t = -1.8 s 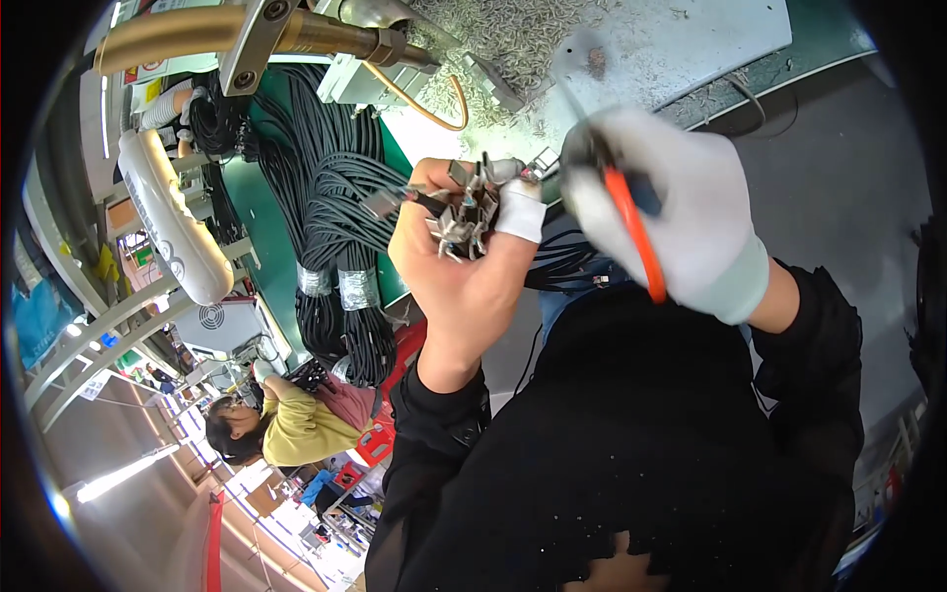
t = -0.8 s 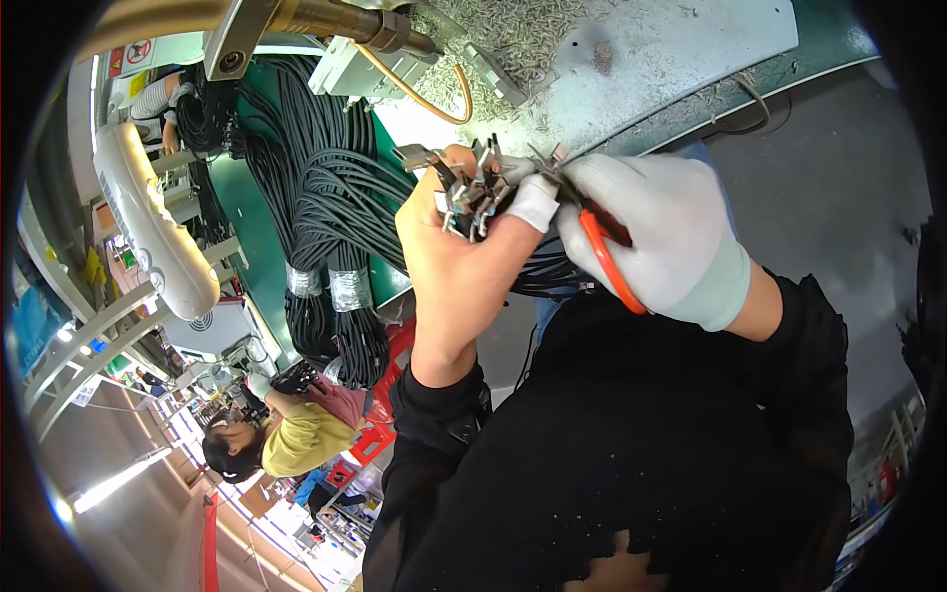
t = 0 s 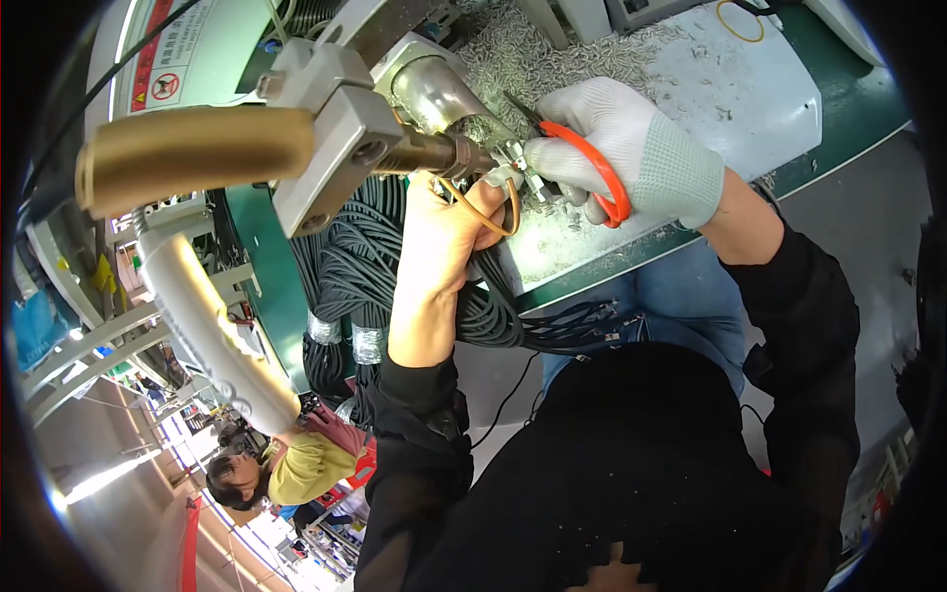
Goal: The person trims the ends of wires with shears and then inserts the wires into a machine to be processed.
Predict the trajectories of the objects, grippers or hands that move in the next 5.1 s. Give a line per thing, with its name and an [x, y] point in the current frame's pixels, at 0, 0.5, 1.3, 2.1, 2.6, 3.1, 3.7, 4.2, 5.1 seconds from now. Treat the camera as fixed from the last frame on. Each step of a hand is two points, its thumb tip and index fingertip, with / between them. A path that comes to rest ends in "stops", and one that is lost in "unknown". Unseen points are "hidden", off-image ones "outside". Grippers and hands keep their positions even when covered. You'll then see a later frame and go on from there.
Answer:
orange-handled shears: [570, 139] [566, 140] [603, 168] [685, 268] [621, 340] [595, 329] [622, 197] [570, 132] [567, 131]
bunch of black cables with metal connectors: [471, 263] [480, 267] [475, 257] [544, 311] [501, 336] [490, 309] [473, 301] [481, 276] [489, 282]
left hand: [501, 173]/[496, 180] [507, 176]/[494, 180] [462, 196]/[469, 198] [591, 285]/[567, 269] [555, 294]/[521, 290] [544, 294]/[522, 286] [488, 205]/[486, 207] [509, 178]/[497, 187] [513, 191]/[493, 174]
right hand: [530, 152]/[568, 170] [539, 170]/[554, 171] [597, 172]/[605, 155] [645, 324]/[651, 316] [601, 337]/[624, 329] [593, 300]/[607, 292] [595, 206]/[622, 222] [524, 152]/[580, 175] [534, 161]/[556, 174]

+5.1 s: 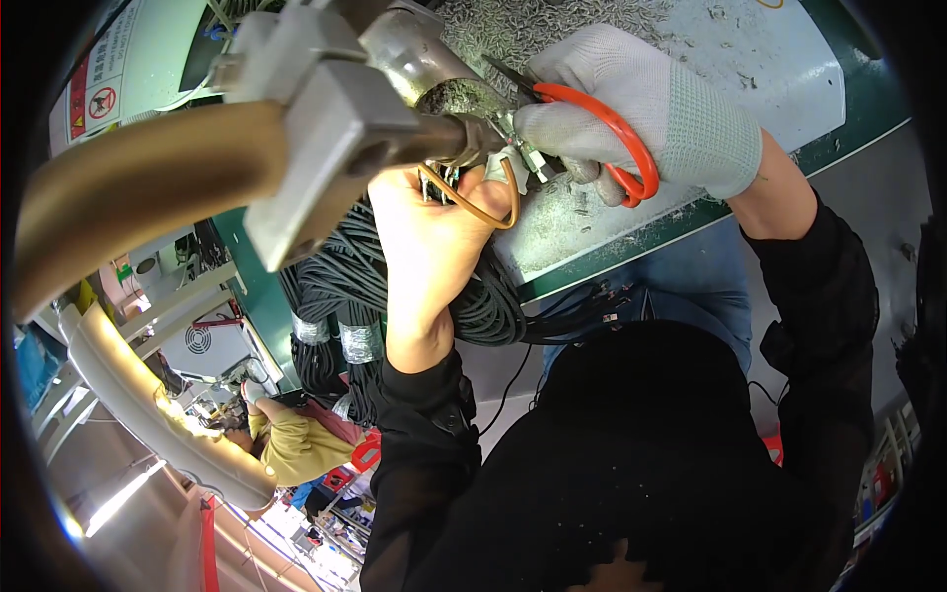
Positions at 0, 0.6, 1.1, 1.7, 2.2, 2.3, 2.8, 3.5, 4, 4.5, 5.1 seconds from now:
orange-handled shears: [573, 98] [727, 219] [685, 335] [660, 377] [647, 384] [647, 389] [646, 357] [654, 150] [568, 97] [568, 98] [623, 153]
bunch of black cables with metal connectors: [485, 278] [477, 296] [554, 360] [560, 385] [520, 367] [527, 363] [534, 320] [467, 305] [473, 277] [479, 286] [486, 269]
single black cable: hidden [574, 210] [495, 227] stops
left hand: [508, 170]/[483, 151] [498, 303]/[510, 290] [587, 354]/[572, 340] [589, 364]/[574, 359] [578, 351]/[549, 334] [573, 343]/[544, 328] [594, 320]/[565, 302] [469, 192]/[478, 195] [505, 151]/[488, 147] [509, 170]/[489, 162] [461, 193]/[478, 180]
right hand: [534, 136]/[560, 149] [666, 235]/[689, 203] [632, 373]/[635, 350] [623, 387]/[624, 368] [618, 375]/[612, 354] [609, 382]/[603, 362] [622, 337]/[622, 315] [617, 159]/[636, 174] [527, 136]/[563, 148] [550, 165]/[535, 136] [608, 176]/[624, 161]

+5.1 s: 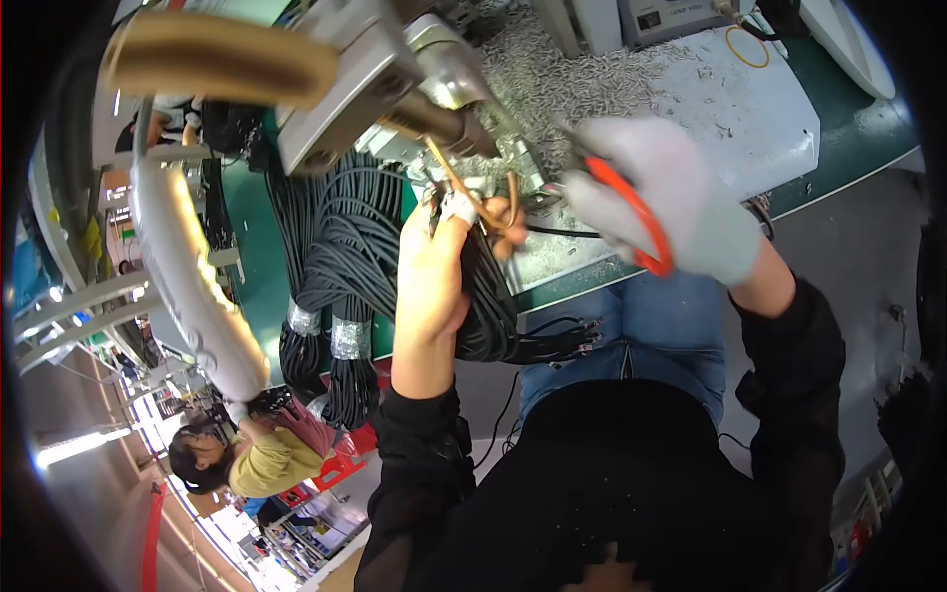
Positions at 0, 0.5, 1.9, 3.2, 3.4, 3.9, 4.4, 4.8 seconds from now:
orange-handled shears: [610, 179] [632, 315] [630, 333] [571, 135] [574, 138] [556, 327] [672, 338] [641, 353]
bunch of black cables with metal connectors: [481, 274] [537, 343] [491, 291] [481, 281] [484, 279] [465, 297] [502, 342] [523, 329]
left hand: [471, 204]/[487, 195] [573, 356]/[571, 327] [544, 282]/[534, 266] [508, 184]/[492, 170] [498, 177]/[502, 181] [488, 282]/[521, 256] [569, 321]/[549, 296] [578, 308]/[555, 284]
right hand: [594, 196]/[610, 187] [608, 336]/[605, 311] [598, 339]/[611, 333] [542, 162]/[572, 179] [546, 167]/[576, 185] [556, 323]/[572, 297] [639, 322]/[649, 308] [627, 341]/[635, 323]

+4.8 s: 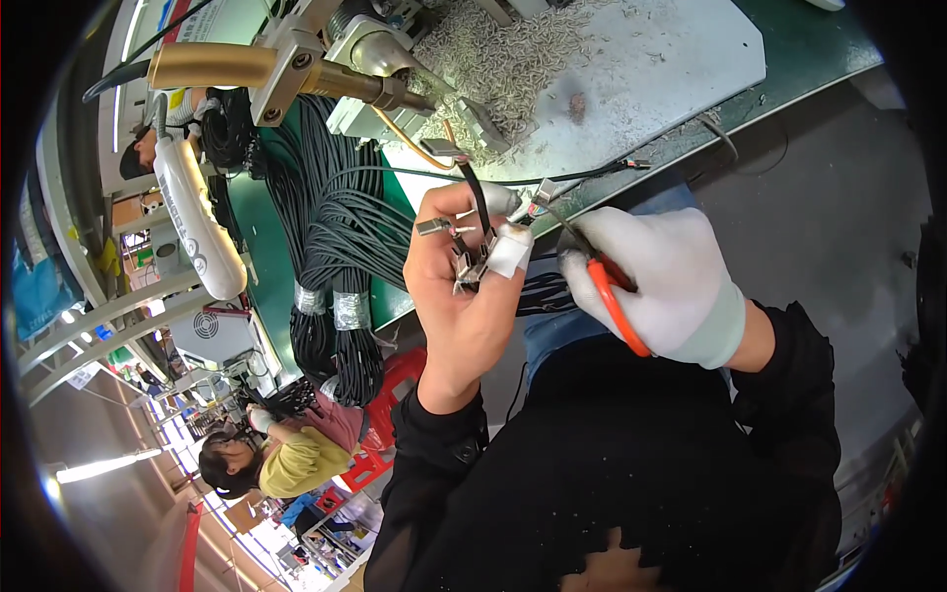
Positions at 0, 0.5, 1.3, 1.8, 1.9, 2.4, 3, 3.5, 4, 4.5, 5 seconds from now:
orange-handled shears: [598, 272] [568, 278] [549, 177] [577, 122] [560, 104] [507, 83] [507, 97] [507, 90] [537, 221] [574, 264] [587, 286]
bunch of black cables with metal connectors: [473, 256] [475, 269] [497, 278] [447, 283] [439, 266] [439, 229] [440, 234] [443, 234] [473, 248] [449, 268] [470, 260]
left hand: [523, 232]/[497, 211] [522, 250]/[492, 231] [552, 283]/[528, 263] [468, 208]/[464, 198] [441, 175]/[445, 169] [463, 138]/[452, 140] [466, 146]/[453, 145] [455, 145]/[454, 154] [505, 251]/[499, 234] [516, 249]/[490, 234] [526, 241]/[499, 236]
right hand: [582, 262]/[586, 242] [556, 254]/[563, 237] [527, 168]/[549, 153] [525, 137]/[575, 135] [511, 110]/[561, 125] [464, 110]/[510, 123] [485, 124]/[507, 122] [478, 118]/[508, 132] [531, 194]/[549, 173] [561, 226]/[561, 210] [566, 281]/[570, 258]

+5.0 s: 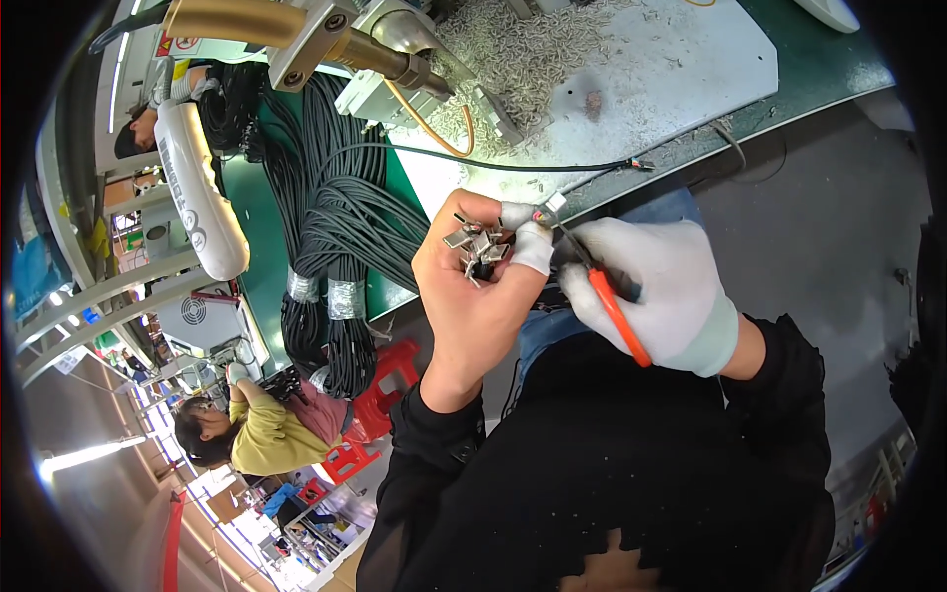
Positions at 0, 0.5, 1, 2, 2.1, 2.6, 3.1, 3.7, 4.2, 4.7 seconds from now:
orange-handled shears: [599, 281] [612, 242] [531, 82] [526, 80] [538, 91] [578, 239] [632, 237] [600, 294] [582, 261] [605, 270]
bunch of black cables with metal connectors: [481, 249] [458, 212] [456, 216] [461, 226] [458, 222] [500, 268] [498, 295] [472, 272] [484, 267] [487, 275]
left hand: [538, 232]/[512, 226] [501, 209]/[487, 205] [471, 118]/[469, 123] [469, 134]/[470, 140] [457, 137]/[461, 143] [532, 286]/[538, 266] [549, 290]/[537, 257] [517, 225]/[487, 211] [533, 239]/[499, 224] [544, 252]/[508, 220]
right hand: [578, 275]/[584, 252] [570, 245]/[590, 242] [496, 106]/[527, 114] [497, 123]/[505, 117] [514, 112]/[527, 108] [563, 237]/[564, 217] [593, 262]/[589, 259] [580, 304]/[577, 273] [596, 241]/[580, 204] [571, 293]/[590, 306]

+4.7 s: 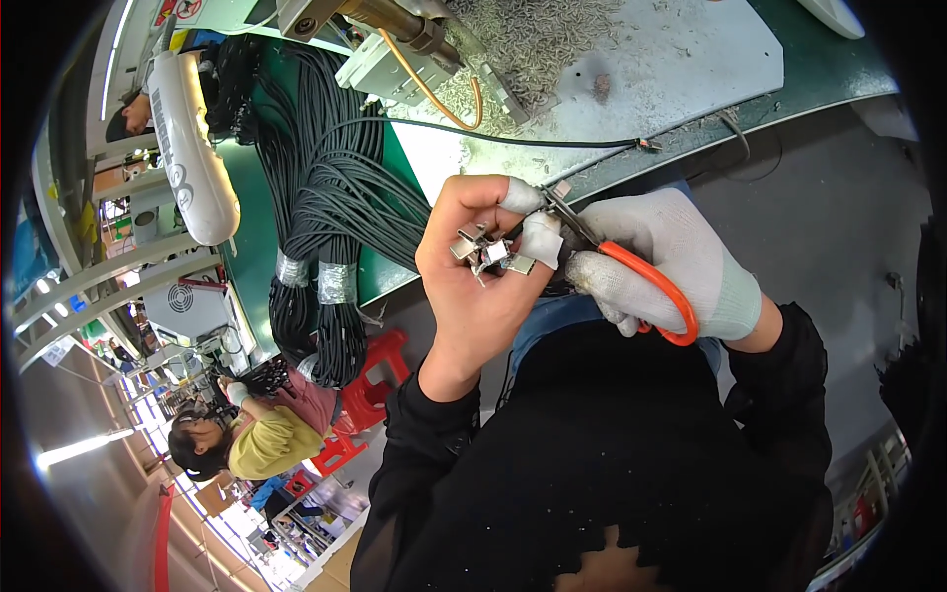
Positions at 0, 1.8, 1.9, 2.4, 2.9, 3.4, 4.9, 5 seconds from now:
orange-handled shears: [616, 252] [535, 57] [535, 59] [534, 62] [608, 75] [651, 204] [634, 265] [632, 268]
bunch of black cables with metal connectors: [491, 255] [462, 193] [462, 195] [466, 198] [449, 203] [542, 245] [516, 230] [525, 244]
left hand: [551, 232]/[516, 197] [478, 111]/[462, 110] [478, 112]/[463, 111] [479, 116]/[471, 110] [442, 125]/[458, 130] [553, 261]/[558, 232] [571, 208]/[548, 190] [574, 217]/[556, 199]
right hand: [581, 274]/[599, 289] [503, 80]/[531, 92] [506, 86]/[530, 97] [528, 107]/[511, 100] [577, 88]/[590, 87] [610, 235]/[623, 246] [612, 269]/[614, 244] [605, 273]/[609, 250]

